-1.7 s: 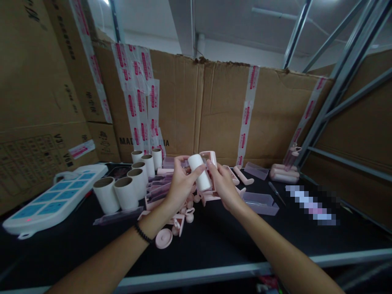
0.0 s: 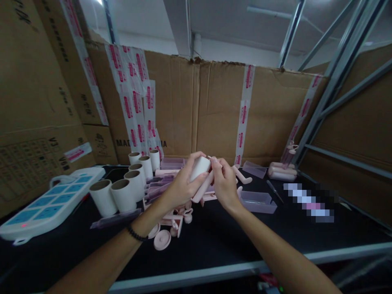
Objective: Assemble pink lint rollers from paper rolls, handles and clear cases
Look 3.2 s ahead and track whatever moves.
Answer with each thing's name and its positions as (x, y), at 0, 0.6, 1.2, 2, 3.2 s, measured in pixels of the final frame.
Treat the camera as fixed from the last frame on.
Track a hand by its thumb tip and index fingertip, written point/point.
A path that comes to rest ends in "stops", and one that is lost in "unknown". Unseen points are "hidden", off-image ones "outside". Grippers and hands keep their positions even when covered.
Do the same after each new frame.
white paper roll: (200, 171) (203, 172) (204, 175) (180, 165) (194, 161)
pink roller frame: (204, 185) (206, 188) (207, 190) (189, 161) (205, 155)
left hand: (207, 174)/(207, 158) (208, 180)/(207, 155) (209, 183)/(210, 157) (180, 154)/(173, 147) (179, 157)/(186, 151)
right hand: (214, 159)/(211, 171) (220, 163)/(215, 173) (223, 165)/(215, 175) (189, 182)/(195, 162) (204, 166)/(201, 164)

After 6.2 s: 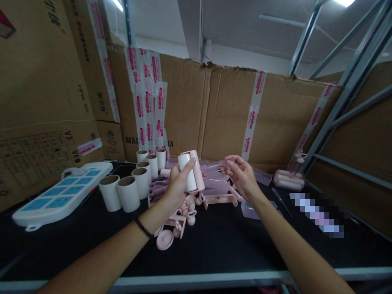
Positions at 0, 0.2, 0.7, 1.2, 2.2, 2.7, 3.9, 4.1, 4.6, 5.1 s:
white paper roll: (187, 172) (187, 172) (188, 173) (188, 173) (205, 201) (184, 186) (170, 179) (171, 181) (173, 220) (160, 223)
pink roller frame: (197, 170) (197, 170) (198, 171) (198, 170) (211, 197) (182, 187) (178, 173) (179, 174) (183, 221) (171, 224)
translucent purple handle: (216, 166) (215, 168) (213, 169) (214, 169) (204, 169) (173, 154) (207, 176) (207, 178) (210, 181) (209, 186)
pink heart-shaped cap: (191, 218) (191, 218) (191, 218) (191, 218) (191, 218) (191, 218) (223, 171) (223, 173) (224, 176) (223, 182)
left hand: (197, 159)/(193, 161) (197, 159)/(192, 161) (199, 161)/(194, 164) (201, 160)/(195, 163) (215, 176)/(214, 175) (177, 144)/(185, 151) (216, 184)/(206, 178) (217, 184)/(209, 178) (220, 185)/(213, 189) (220, 192)/(214, 202)
right hand: (228, 162)/(228, 160) (228, 163)/(228, 162) (226, 165)/(225, 164) (227, 163)/(226, 163) (221, 163)/(219, 160) (191, 220)/(192, 214) (222, 169)/(224, 173) (222, 171)/(224, 174) (225, 175)/(226, 178) (225, 182)/(225, 184)

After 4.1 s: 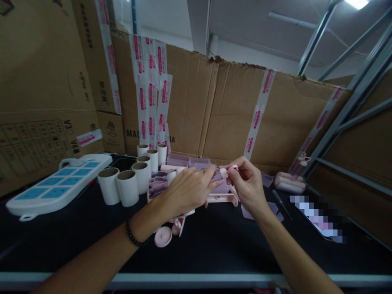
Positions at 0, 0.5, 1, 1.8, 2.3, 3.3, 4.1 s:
white paper roll: (172, 177) (173, 217) (160, 220) (164, 219) (164, 176) (167, 180) (187, 220)
pink roller frame: (181, 171) (184, 218) (172, 222) (174, 222) (173, 169) (175, 171) (199, 216)
translucent purple handle: (210, 176) (214, 180) (213, 184) (212, 182) (210, 177) (212, 175) (217, 175)
pink heart-shaped cap: (228, 171) (229, 175) (228, 181) (226, 178) (221, 170) (224, 166) (228, 166)
left hand: (219, 182)/(211, 176) (223, 184)/(216, 188) (225, 191)/(216, 201) (224, 187)/(222, 194) (215, 180)/(207, 175) (218, 179)/(208, 175) (218, 179)/(212, 178)
right hand: (227, 169)/(228, 173) (229, 174)/(230, 177) (229, 181)/(229, 183) (228, 176)/(227, 180) (222, 165)/(224, 174) (225, 162)/(224, 170) (231, 160)/(227, 168)

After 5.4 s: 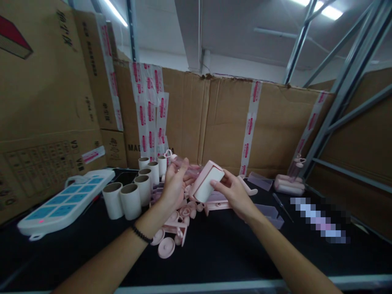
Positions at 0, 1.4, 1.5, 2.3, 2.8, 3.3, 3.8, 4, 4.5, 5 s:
white paper roll: (209, 185) (214, 180) (213, 182) (202, 165) (202, 165) (201, 166) (210, 174) stops
pink roller frame: (202, 178) (216, 170) (214, 171) (195, 158) (193, 162) (191, 164) (201, 172) stops
translucent purple handle: (185, 168) (220, 151) (223, 153) (180, 150) (177, 159) (174, 161) (181, 168) stops
pink heart-shaped cap: (170, 155) (225, 129) (229, 133) (166, 141) (159, 155) (155, 156) (160, 165) stops
clear purple case: (265, 216) (265, 216) (265, 216) (263, 211) (259, 167) (223, 173) (226, 175) stops
left hand: (190, 158)/(187, 164) (214, 177)/(209, 171) (213, 176)/(208, 172) (196, 164)/(195, 163) (197, 164)/(197, 162) (197, 165)/(194, 163) (208, 174)/(202, 171) (208, 173)/(203, 170) unknown
right hand: (211, 183)/(210, 172) (226, 172)/(222, 169) (224, 174)/(220, 170) (272, 220)/(271, 209) (266, 154)/(260, 150) (227, 163)/(227, 161) (225, 165)/(227, 157) (224, 166)/(227, 156) (223, 168)/(226, 157) (222, 168)/(225, 159)

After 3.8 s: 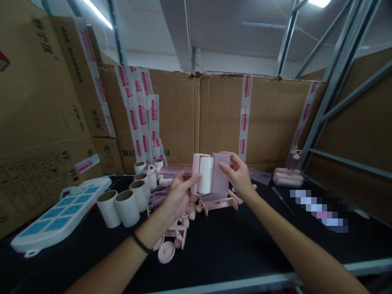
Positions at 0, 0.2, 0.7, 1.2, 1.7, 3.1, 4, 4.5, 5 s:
white paper roll: (205, 175) (205, 174) (206, 175) (207, 175) (208, 175) (211, 180) (206, 208) (278, 176) (280, 187)
pink roller frame: (195, 173) (195, 173) (196, 173) (197, 173) (198, 174) (201, 177) (207, 196) (280, 169) (282, 181)
translucent purple handle: (175, 171) (175, 171) (175, 171) (175, 171) (176, 173) (179, 173) (205, 173) (285, 154) (284, 170)
pink heart-shaped cap: (153, 170) (153, 170) (154, 171) (155, 171) (155, 173) (159, 171) (205, 153) (289, 136) (283, 156)
clear purple case: (220, 175) (220, 174) (219, 176) (219, 177) (218, 177) (213, 181) (207, 210) (279, 178) (280, 189)
right hand: (219, 165)/(221, 155) (219, 166)/(221, 155) (218, 167)/(220, 156) (216, 168)/(219, 158) (216, 168)/(219, 159) (211, 174)/(216, 164) (213, 211)/(209, 199) (281, 175)/(288, 175) (282, 188)/(294, 190)

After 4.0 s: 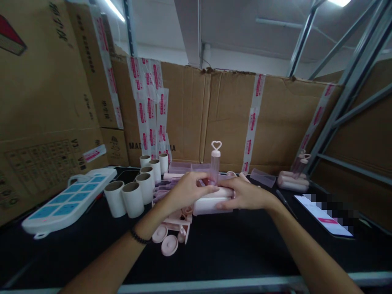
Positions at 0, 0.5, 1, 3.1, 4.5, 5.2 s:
white paper roll: (213, 205) (285, 179) (285, 190) (283, 194) stops
pink roller frame: (214, 193) (287, 171) (287, 184) (287, 188) stops
translucent purple handle: (215, 170) (294, 156) (290, 173) (292, 175) stops
pink heart-shaped cap: (216, 149) (300, 139) (291, 158) (298, 162) stops
clear purple case: (214, 207) (285, 180) (285, 192) (283, 195) stops
white paper roll: (145, 187) (145, 187) (145, 187) (146, 176) (181, 159) (181, 159)
left hand: (218, 188)/(217, 186) (196, 159)/(199, 165) (195, 159)/(198, 165) (206, 174)/(207, 170) (189, 158)/(184, 154) (190, 159)/(185, 155)
right hand: (218, 208)/(214, 196) (287, 178)/(293, 178) (286, 191)/(298, 193) (156, 164)/(155, 167) (194, 185)/(189, 180) (191, 186)/(186, 182)

